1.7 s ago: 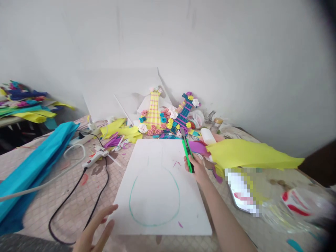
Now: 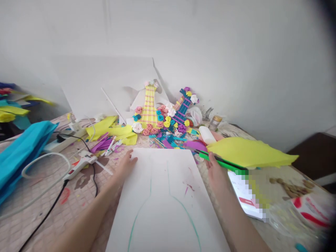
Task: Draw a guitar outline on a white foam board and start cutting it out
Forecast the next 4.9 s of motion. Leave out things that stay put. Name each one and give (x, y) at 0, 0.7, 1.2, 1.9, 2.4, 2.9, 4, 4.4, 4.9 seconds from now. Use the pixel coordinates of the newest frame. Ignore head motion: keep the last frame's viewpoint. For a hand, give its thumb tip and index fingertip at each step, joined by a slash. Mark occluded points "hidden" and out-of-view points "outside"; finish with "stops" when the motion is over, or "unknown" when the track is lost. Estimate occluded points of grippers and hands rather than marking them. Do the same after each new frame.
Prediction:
green and black utility knife: (222, 162) (199, 151) (195, 159) (200, 171) (199, 180) (199, 180) (202, 187) stops
white foam board with green guitar outline: (163, 203) (158, 204) (165, 196) (155, 201) stops
left hand: (136, 157)/(133, 150) (134, 155)/(133, 148) (133, 155)/(126, 147) (135, 154)/(130, 147) stops
right hand: (210, 153)/(209, 152) (184, 146)/(184, 148) (178, 154)/(180, 154) (180, 171)/(182, 168) (180, 181)/(179, 179) (180, 181)/(179, 179) (180, 187)/(178, 186) stops

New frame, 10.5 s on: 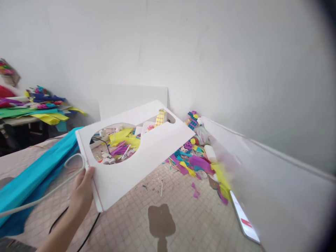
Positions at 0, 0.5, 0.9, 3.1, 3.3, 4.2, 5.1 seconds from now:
green and black utility knife: hidden (250, 185) (207, 187) (200, 192) (197, 188) (197, 191) (200, 188)
white foam board with green guitar outline: hidden (208, 193) (164, 210) hidden (159, 204) stops
white foam board with guitar-shaped hole: (134, 147) (158, 194) (120, 188) stops
left hand: (99, 169)/(98, 166) (120, 177)/(119, 176) (126, 185)/(130, 182) unknown

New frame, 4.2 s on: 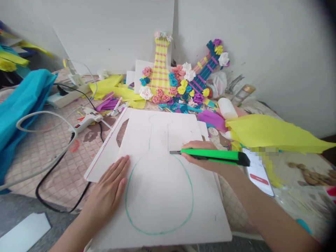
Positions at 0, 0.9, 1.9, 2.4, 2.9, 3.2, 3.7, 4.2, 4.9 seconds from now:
green and black utility knife: (212, 155) (216, 152) (213, 154) (215, 159) (219, 165) (222, 168) (226, 171) (230, 175) (230, 170)
right hand: (186, 155)/(183, 154) (187, 152)/(184, 150) (187, 154)/(183, 153) (189, 156)/(186, 154) (191, 159)/(188, 158) (192, 161)/(190, 160) (196, 162)/(193, 161) (198, 165)/(196, 164) (196, 164)/(195, 166)

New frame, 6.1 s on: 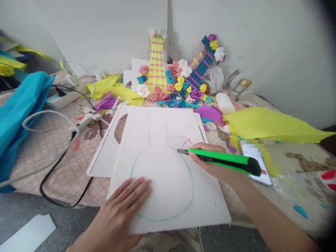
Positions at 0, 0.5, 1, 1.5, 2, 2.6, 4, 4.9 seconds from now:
green and black utility knife: (222, 159) (223, 161) (227, 165) (234, 173) (241, 182) (249, 195) (251, 229) (256, 248)
right hand: (193, 152)/(191, 155) (194, 154)/(192, 156) (197, 157)/(195, 160) (200, 161)/(198, 163) (205, 166)/(202, 167) (207, 172)/(206, 171) (214, 192)/(214, 188) (218, 210)/(218, 205)

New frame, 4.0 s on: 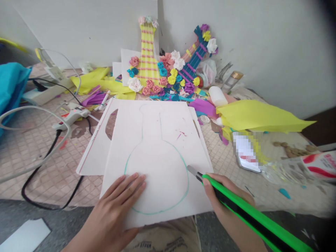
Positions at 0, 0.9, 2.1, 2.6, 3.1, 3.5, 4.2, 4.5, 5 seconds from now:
green and black utility knife: (243, 213) (247, 230) (258, 219) (218, 131) (217, 137) (219, 139) (222, 144) (224, 148) (227, 151)
white foam board with green guitar outline: (154, 153) (154, 153) (159, 154) (139, 143) (139, 141) stops
left hand: (139, 218)/(148, 184) (140, 220)/(148, 185) (107, 211)/(117, 192) (141, 202)/(142, 217) (143, 209)/(152, 195) (145, 209)/(152, 193) (145, 211)/(153, 192) stops
right hand: (208, 182)/(207, 178) (212, 199)/(212, 195) (227, 196)/(227, 189) (196, 128)/(195, 128) (192, 132)/(191, 132) (194, 134)/(194, 133) (196, 136)/(196, 135) (197, 139)/(195, 138) (199, 141)/(198, 140)

